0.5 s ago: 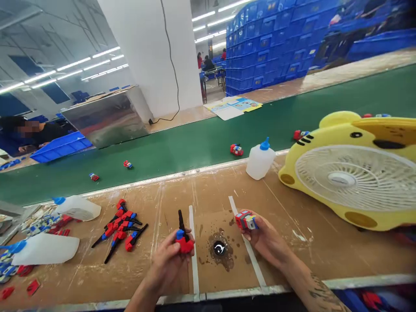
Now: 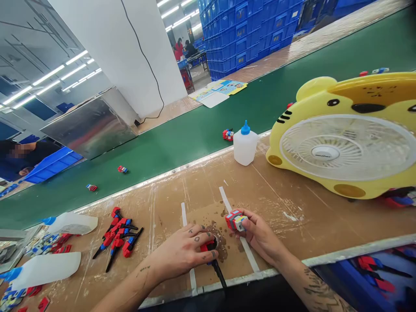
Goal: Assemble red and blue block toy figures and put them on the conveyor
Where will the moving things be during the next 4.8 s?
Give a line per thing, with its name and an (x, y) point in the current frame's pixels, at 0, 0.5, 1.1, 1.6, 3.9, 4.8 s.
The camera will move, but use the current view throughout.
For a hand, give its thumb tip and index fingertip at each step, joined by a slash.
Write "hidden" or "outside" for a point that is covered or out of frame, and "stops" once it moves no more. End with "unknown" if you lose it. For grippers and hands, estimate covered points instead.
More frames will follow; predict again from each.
red toy robot torso with blue head: (237, 222) (236, 222) (234, 224) (218, 226) (232, 136) (232, 136)
red toy robot torso with blue head: (122, 169) (122, 169) (122, 169) (122, 169) (167, 160) (244, 227)
red and blue toy arm with black gun: (210, 253) (212, 256) (207, 248) (205, 222) (226, 136) (226, 136)
left hand: (205, 252)/(218, 253) (207, 255)/(221, 255) (204, 250)/(214, 240) (203, 231)/(204, 216) unknown
right hand: (242, 221)/(232, 214) (240, 224)/(233, 213) (236, 231)/(231, 214) (212, 240)/(213, 217) (153, 169)/(154, 165) (246, 238)/(235, 204)

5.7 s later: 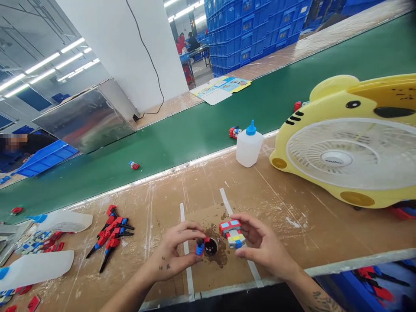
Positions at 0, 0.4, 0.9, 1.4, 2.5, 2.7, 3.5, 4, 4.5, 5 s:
red toy robot torso with blue head: (232, 233) (222, 235) (202, 201) (203, 158) (233, 137) stops
red toy robot torso with blue head: (135, 166) (135, 166) (135, 166) (135, 166) (164, 157) (167, 163) (230, 206) (224, 205) (223, 205) (222, 211)
red and blue toy arm with black gun: (200, 247) (204, 229) (190, 192) (202, 147) (228, 137) stops
red and blue toy arm with black gun: hidden hidden hidden hidden (109, 255) (110, 250) (121, 269) (198, 259) (211, 257) (197, 250)
left hand: (201, 255)/(208, 241) (197, 244)/(196, 223) (196, 201)/(182, 189) (203, 145)/(199, 144) (111, 263)/(109, 249) (113, 251)/(111, 243) (122, 268)/(121, 267) (189, 263)/(208, 265) (209, 263)/(212, 264) (196, 255)/(206, 244)
right hand: (236, 253)/(231, 218) (214, 251)/(212, 223) (193, 214)/(188, 194) (211, 188)/(211, 180) (150, 163)/(154, 160) (151, 170)/(155, 167) (229, 209)/(219, 195) (225, 207)/(219, 195) (225, 210)/(219, 196) (224, 225)/(218, 202)

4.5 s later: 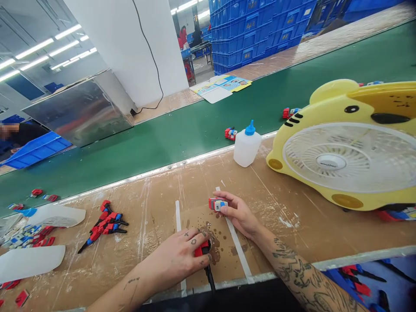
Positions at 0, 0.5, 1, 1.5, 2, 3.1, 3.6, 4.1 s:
red toy robot torso with blue head: (218, 204) (209, 212) (184, 237) (158, 212) (200, 145) (249, 122) stops
red and blue toy arm with black gun: (204, 254) (188, 248) (171, 232) (162, 198) (199, 137) (244, 121) stops
left hand: (203, 260)/(205, 261) (190, 252)/(200, 242) (183, 236)/(184, 218) (194, 198)/(174, 182) (203, 143)/(199, 141) (45, 308)/(53, 309) outside (77, 269)/(79, 256)
right hand: (220, 209)/(215, 195) (218, 223)/(213, 200) (202, 245)/(196, 218) (190, 207)/(175, 192) (210, 183)/(209, 167) unknown

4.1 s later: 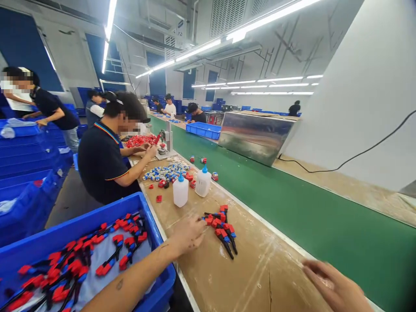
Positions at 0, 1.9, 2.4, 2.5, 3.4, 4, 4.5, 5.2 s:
red toy robot torso with blue head: (214, 176) hidden hidden hidden hidden hidden hidden outside

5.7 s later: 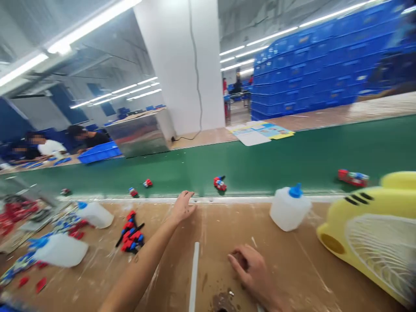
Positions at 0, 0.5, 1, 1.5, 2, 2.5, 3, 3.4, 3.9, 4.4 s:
red toy robot torso with blue head: (148, 183) (148, 183) (149, 187) (213, 223) (234, 255) (231, 255) (227, 254) (225, 254) (222, 262) (226, 255)
red and blue toy arm with black gun: hidden (154, 242) (172, 245) (154, 248) (196, 294) outside outside outside (201, 257) (216, 236)
left hand: (193, 205)/(192, 193) (134, 251)/(139, 240) (139, 256)/(141, 246) (144, 254)/(146, 253) outside/(200, 302) outside outside outside (211, 266)/(209, 249) (247, 257)/(230, 231)
right hand: (229, 255)/(231, 261) (186, 235)/(189, 239) (144, 190)/(147, 186) (209, 225)/(206, 216) (240, 261)/(232, 245) (238, 259)/(232, 243) (233, 269)/(229, 246) (233, 268)/(229, 245) (227, 282)/(223, 247) (241, 260)/(238, 238)

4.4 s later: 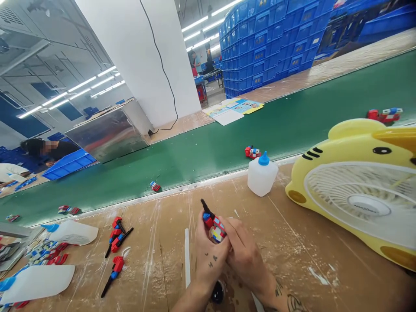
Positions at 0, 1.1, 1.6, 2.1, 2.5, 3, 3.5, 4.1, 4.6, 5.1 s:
red toy robot torso with blue head: (217, 231) (229, 160) stops
red toy robot torso with blue head: (155, 186) (155, 186) (158, 190) (160, 240) (213, 241) (222, 234) (226, 233) (221, 241) (219, 239) (231, 216)
red and blue toy arm with black gun: (207, 217) (225, 159) stops
red and blue toy arm with black gun: (115, 272) (115, 272) (124, 270) (129, 270) (135, 269) (196, 292) outside (194, 257) (205, 234) (214, 199)
left hand: (229, 231)/(213, 211) (185, 203)/(182, 186) (118, 285)/(128, 261) (129, 279)/(131, 267) (139, 258)/(141, 254) (193, 299)/(203, 288) outside/(226, 311) (200, 273)/(200, 252) (211, 244)/(210, 229) (230, 206)/(216, 192)
right hand: (224, 235)/(218, 217) (218, 220)/(222, 214) (158, 185)/(161, 184) (180, 232)/(178, 220) (227, 230)/(220, 219) (227, 229)/(220, 217) (227, 229)/(220, 218) (222, 253)/(216, 228) (216, 252)/(214, 230) (225, 230)/(232, 202)

